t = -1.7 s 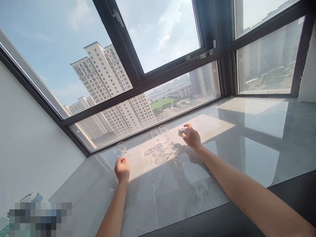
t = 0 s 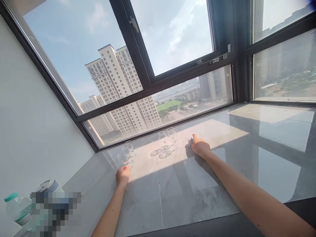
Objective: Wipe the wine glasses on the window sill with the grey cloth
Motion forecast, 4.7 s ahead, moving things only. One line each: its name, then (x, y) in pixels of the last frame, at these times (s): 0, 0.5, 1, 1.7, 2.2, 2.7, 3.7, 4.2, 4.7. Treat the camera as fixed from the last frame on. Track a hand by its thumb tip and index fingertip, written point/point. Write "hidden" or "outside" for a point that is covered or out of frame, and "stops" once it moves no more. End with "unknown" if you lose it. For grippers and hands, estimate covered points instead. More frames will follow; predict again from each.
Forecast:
clear wine glass: (162, 138) (162, 138) (162, 138) (136, 147) stops
clear wine glass: (172, 136) (172, 136) (172, 136) (172, 136) (172, 136) (171, 139) (135, 151) (132, 154) (132, 154)
left hand: (129, 167)/(127, 172) (153, 159)/(153, 162) (168, 146)/(164, 143) (142, 153)/(142, 155) (153, 153)/(150, 149) (178, 147)/(176, 146) (141, 157)/(141, 160) (167, 153)/(166, 151) (176, 142)/(173, 140)
right hand: (194, 144)/(193, 137) (194, 146)/(192, 135) (193, 141)/(193, 130) (192, 141)/(190, 131) (194, 143)/(191, 130) (193, 143)/(189, 132) (191, 142)/(189, 133) (188, 142)/(192, 130) (191, 150)/(186, 135)

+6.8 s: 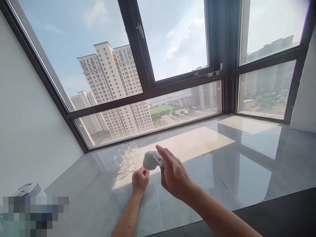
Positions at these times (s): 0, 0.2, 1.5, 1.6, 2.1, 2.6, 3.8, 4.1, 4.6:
grey cloth: (152, 160) (158, 149) (167, 157) (167, 158) (165, 158) (163, 158) (169, 151) (161, 157) (171, 149)
clear wine glass: (133, 160) (133, 160) (131, 162) (131, 162) (147, 155) (149, 152) (150, 155) (152, 164) (161, 160)
left hand: (146, 169)/(144, 177) (143, 168)/(142, 177) (138, 170)/(133, 168) (138, 169)/(134, 167) (149, 159)/(150, 159) (160, 156)/(160, 158) (153, 160)/(152, 158) (153, 162)/(152, 165) (159, 162)/(160, 161)
right hand: (162, 164)/(157, 147) (165, 156)/(161, 141) (173, 163)/(168, 149) (173, 164)/(168, 150) unknown

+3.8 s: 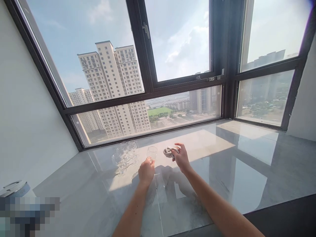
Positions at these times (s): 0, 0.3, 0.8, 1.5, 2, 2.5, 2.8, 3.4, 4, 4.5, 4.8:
grey cloth: (171, 152) (162, 158) (172, 150) (170, 154) (169, 157) (169, 159) (169, 158) (174, 150) (166, 158) (161, 165) (162, 158)
clear wine glass: (152, 155) (153, 165) (163, 160) (162, 158) (164, 161) (163, 161) (162, 161) (161, 158) (159, 153) (145, 151) (142, 157)
left hand: (153, 161)/(152, 159) (153, 163)/(152, 166) (159, 162)/(160, 162) (156, 162)/(156, 167) (160, 167)/(159, 175) (158, 165)/(158, 169) (157, 165)/(157, 170) (160, 162)/(161, 168) (161, 164)/(160, 166) (152, 155)/(154, 157) (153, 156)/(153, 160)
right hand: (171, 149)/(175, 146) (164, 158)/(164, 149) (172, 149)/(176, 144) (170, 151)/(174, 146) (169, 153)/(170, 150) (169, 154)/(173, 150) (169, 156)/(171, 148) (175, 148)/(179, 144) (167, 154)/(169, 149) (162, 162)/(164, 153) (166, 154)/(168, 148)

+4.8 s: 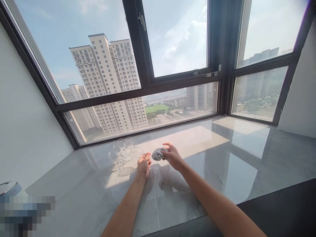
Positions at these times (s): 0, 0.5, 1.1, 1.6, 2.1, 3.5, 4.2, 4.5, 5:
grey cloth: (159, 154) (179, 142) (175, 150) (175, 153) (173, 155) (165, 150) (164, 150) (163, 158) (165, 150)
clear wine glass: (113, 159) (113, 159) (113, 159) (113, 159) (114, 159) (153, 154) (153, 156) (155, 160) (157, 157)
clear wine glass: (139, 153) (161, 143) (166, 136) stops
left hand: (150, 152)/(150, 156) (166, 152)/(166, 153) (165, 150)/(165, 147) (120, 163)/(108, 161) (122, 164)/(114, 162) (147, 160)/(150, 157) (146, 162)/(148, 165) (149, 163)/(151, 166) (155, 162)/(155, 169)
right hand: (162, 150)/(165, 144) (181, 142)/(191, 133) (178, 154)/(178, 139) (179, 158)/(176, 145) (179, 160)/(175, 146) (169, 153)/(167, 143) (165, 153)/(166, 144) (165, 161)/(162, 150) (166, 150)/(168, 142)

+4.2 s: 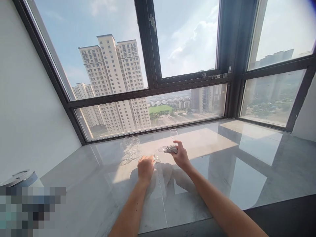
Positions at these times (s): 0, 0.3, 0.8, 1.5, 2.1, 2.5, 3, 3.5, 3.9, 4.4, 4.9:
grey cloth: (171, 149) (169, 157) (172, 149) (162, 159) (167, 151) (193, 140) (194, 139) (191, 139) (190, 140) (181, 143) (176, 146)
clear wine glass: (159, 155) (161, 159) (164, 156) (144, 151) (158, 148) (160, 149) (173, 138) (173, 136) stops
left hand: (152, 160)/(153, 163) (155, 162)/(157, 164) (161, 161)/(161, 167) (154, 152)/(158, 154) (159, 155)/(160, 163) (164, 158)/(165, 161) (177, 146)/(175, 144) (178, 148)/(177, 145) (178, 148)/(177, 145) (139, 152)/(136, 149) (141, 154)/(142, 153)
right hand: (172, 152)/(173, 144) (172, 161)/(168, 150) (173, 149)/(175, 142) (163, 163)/(162, 151) (167, 153)/(171, 145) (190, 138)/(199, 137) (192, 138)/(199, 136) (188, 139)/(196, 136) (188, 139)/(195, 137) (179, 144)/(184, 139) (174, 149)/(177, 142)

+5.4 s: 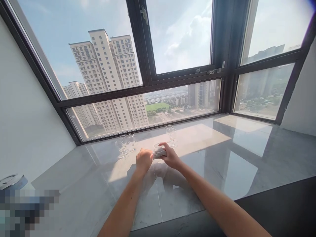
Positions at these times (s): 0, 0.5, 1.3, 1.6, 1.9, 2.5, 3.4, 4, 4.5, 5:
grey cloth: (159, 152) (172, 143) (172, 144) (166, 149) (167, 147) (165, 149) (193, 133) (194, 132) (192, 132) (177, 139)
clear wine glass: (156, 151) (160, 149) (159, 148) (160, 149) (160, 148) (151, 143) (174, 146) (174, 141) stops
left hand: (153, 154)/(153, 158) (153, 153)/(155, 155) (153, 154)/(154, 158) (153, 154)/(153, 160) (156, 154)/(156, 160) (156, 148)/(157, 150) (179, 156)/(177, 154) (178, 153)/(174, 148) (177, 156)/(180, 154) (124, 153)/(123, 148)
right hand: (161, 156)/(159, 147) (170, 145)/(173, 138) (170, 146)/(172, 138) (169, 153)/(166, 143) (168, 149)/(167, 140) (165, 152)/(166, 143) (190, 131)/(199, 129) (191, 132)/(199, 128) (189, 133)/(197, 128) (178, 142)/(181, 135)

